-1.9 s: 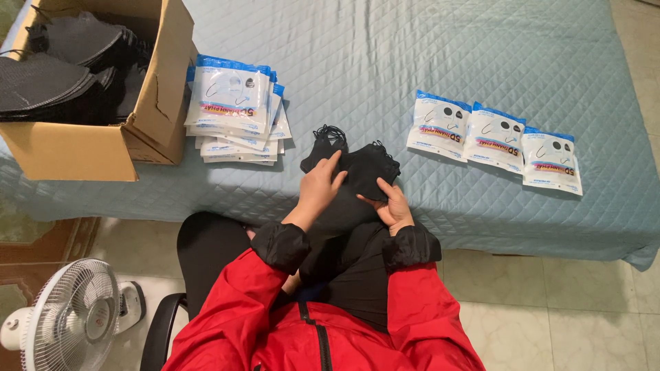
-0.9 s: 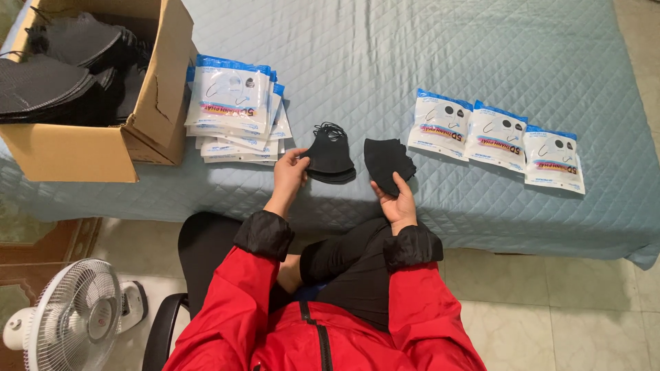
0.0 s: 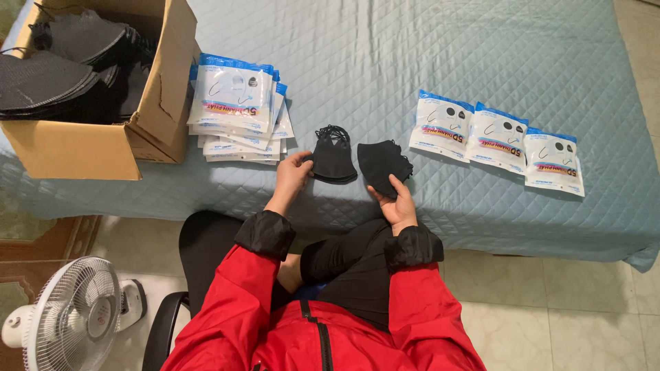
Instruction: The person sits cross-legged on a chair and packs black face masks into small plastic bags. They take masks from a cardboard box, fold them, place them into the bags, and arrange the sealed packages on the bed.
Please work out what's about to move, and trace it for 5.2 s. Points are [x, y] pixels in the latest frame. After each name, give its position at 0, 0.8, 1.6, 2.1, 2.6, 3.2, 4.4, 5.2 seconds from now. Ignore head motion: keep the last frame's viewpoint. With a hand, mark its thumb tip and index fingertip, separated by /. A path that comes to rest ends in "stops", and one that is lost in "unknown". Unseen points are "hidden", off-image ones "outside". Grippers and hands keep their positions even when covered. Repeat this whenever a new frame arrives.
bunch of black face masks: [383, 167] [367, 173] [383, 170] [387, 167] [385, 169] [379, 170] [371, 173] [373, 172]
black face mask: hidden hidden [351, 165] [330, 155] [332, 159] [332, 160] [327, 153] [327, 153]
left hand: [309, 163]/[310, 154] [338, 167]/[333, 148] [328, 161]/[329, 156] [309, 161]/[309, 154] [310, 164]/[311, 154] [310, 163]/[311, 154] [338, 170]/[333, 150] [347, 178]/[344, 155]
right hand: [391, 174]/[388, 172] [374, 180]/[370, 180] [383, 176]/[378, 169] [393, 174]/[390, 169] [396, 173]/[390, 171] [393, 173]/[384, 170] [382, 176]/[376, 177] [381, 179]/[377, 173]

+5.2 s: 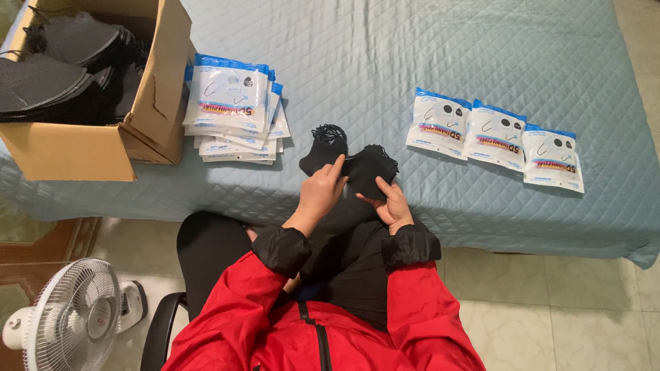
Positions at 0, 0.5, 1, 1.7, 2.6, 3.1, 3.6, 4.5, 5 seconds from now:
bunch of black face masks: [371, 171] [371, 174] [373, 175] [386, 164] [385, 166] [383, 166] [382, 167] [371, 169] [365, 169]
black face mask: hidden [365, 166] [363, 169] [330, 153] [330, 158] stops
left hand: [345, 178]/[343, 155] [346, 177]/[345, 174] [340, 172]/[342, 166] [308, 162]/[308, 153] [307, 167]/[308, 155] stops
right hand: [380, 178]/[375, 173] [376, 178]/[371, 173] [383, 174]/[375, 171] [395, 171]/[392, 166] [393, 173]/[389, 167] [393, 172]/[389, 168] [391, 173]/[387, 169] [381, 174]/[375, 168] [374, 173]/[368, 170]

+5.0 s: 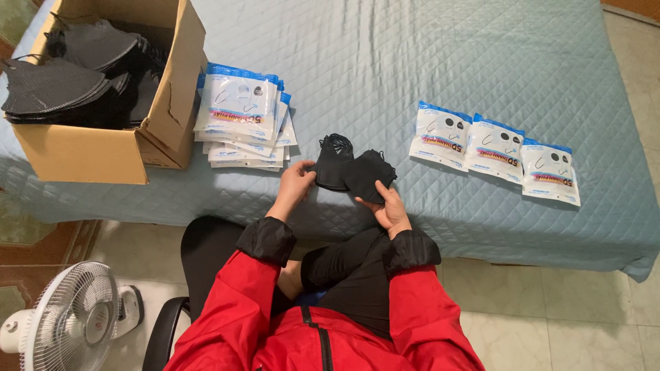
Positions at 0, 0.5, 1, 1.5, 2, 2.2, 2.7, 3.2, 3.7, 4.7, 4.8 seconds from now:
left hand: [314, 174]/[313, 165] [315, 175]/[314, 166] [315, 175]/[313, 165] [331, 188]/[317, 150] [335, 190]/[333, 161] [336, 190]/[335, 167] stops

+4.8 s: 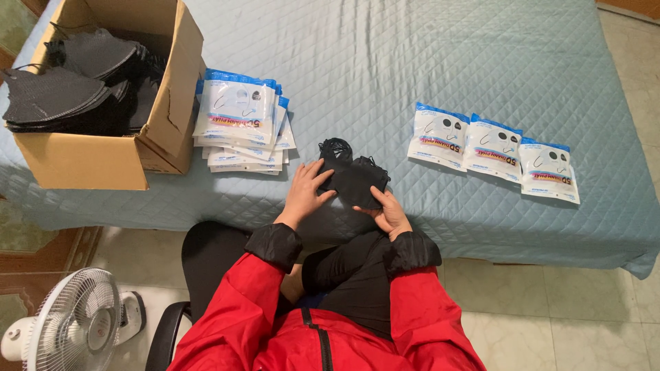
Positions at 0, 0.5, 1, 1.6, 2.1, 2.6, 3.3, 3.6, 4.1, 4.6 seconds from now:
bunch of black face masks: [359, 183] [359, 182] [370, 179] [370, 180] [378, 184] [385, 174] [379, 177] [370, 180] stops
black face mask: hidden hidden hidden hidden [363, 172] [337, 167] stops
left hand: [336, 192]/[333, 170] [336, 193]/[333, 170] [335, 192]/[332, 166] [349, 185]/[344, 165] [335, 173]/[337, 167] [314, 173]/[316, 162] [313, 174]/[312, 164] [338, 178]/[335, 159] [348, 188]/[340, 166] [349, 188]/[342, 167]
right hand: [373, 187]/[366, 182] [374, 187]/[367, 182] [382, 183]/[375, 181] [379, 186]/[372, 184] [383, 184]/[376, 181] [394, 181]/[390, 174] [389, 183]/[385, 176] [380, 188]/[377, 182] stops

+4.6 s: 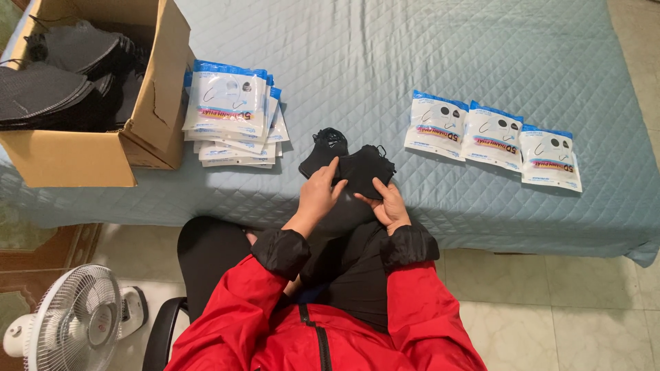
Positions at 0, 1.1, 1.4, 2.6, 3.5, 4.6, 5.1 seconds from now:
bunch of black face masks: [366, 172] [367, 175] [367, 175] [381, 166] [368, 172] [382, 166] [378, 166]
black face mask: hidden [361, 168] [360, 172] [331, 163] [325, 157] hidden hidden
left hand: [345, 180]/[337, 159] [346, 184]/[341, 174] [347, 178]/[348, 170] [314, 168]/[312, 155] [345, 176]/[339, 155] [307, 166]/[305, 155] [311, 170]/[308, 158]
right hand: [377, 180]/[373, 172] [372, 181]/[368, 174] [376, 176]/[368, 173] [391, 173]/[389, 167] [378, 181]/[375, 175] [392, 171]/[390, 166] [389, 173]/[385, 167]

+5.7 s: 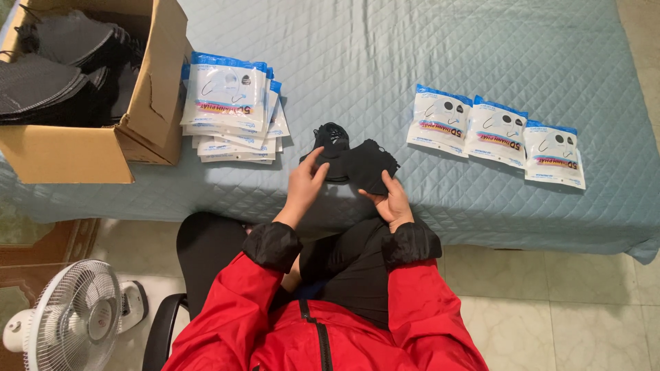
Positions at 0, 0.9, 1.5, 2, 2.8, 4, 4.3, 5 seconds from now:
bunch of black face masks: [370, 167] [371, 174] [385, 162] [384, 163] [383, 164] [380, 164] [374, 167] [367, 171]
black face mask: hidden [358, 170] [330, 153] stops
left hand: [326, 165]/[322, 148] [335, 169]/[336, 163] [308, 161]/[308, 151] [310, 164]/[309, 151] [310, 164]/[309, 152] [309, 165]/[308, 152] [305, 163]/[301, 149] [343, 173]/[340, 156]
right hand: [385, 170]/[375, 166] [379, 172]/[372, 168] [399, 166]/[392, 161] [397, 167]/[390, 162] [396, 167]/[390, 162] [396, 168]/[384, 164] [390, 169]/[380, 164] [378, 174]/[371, 169]

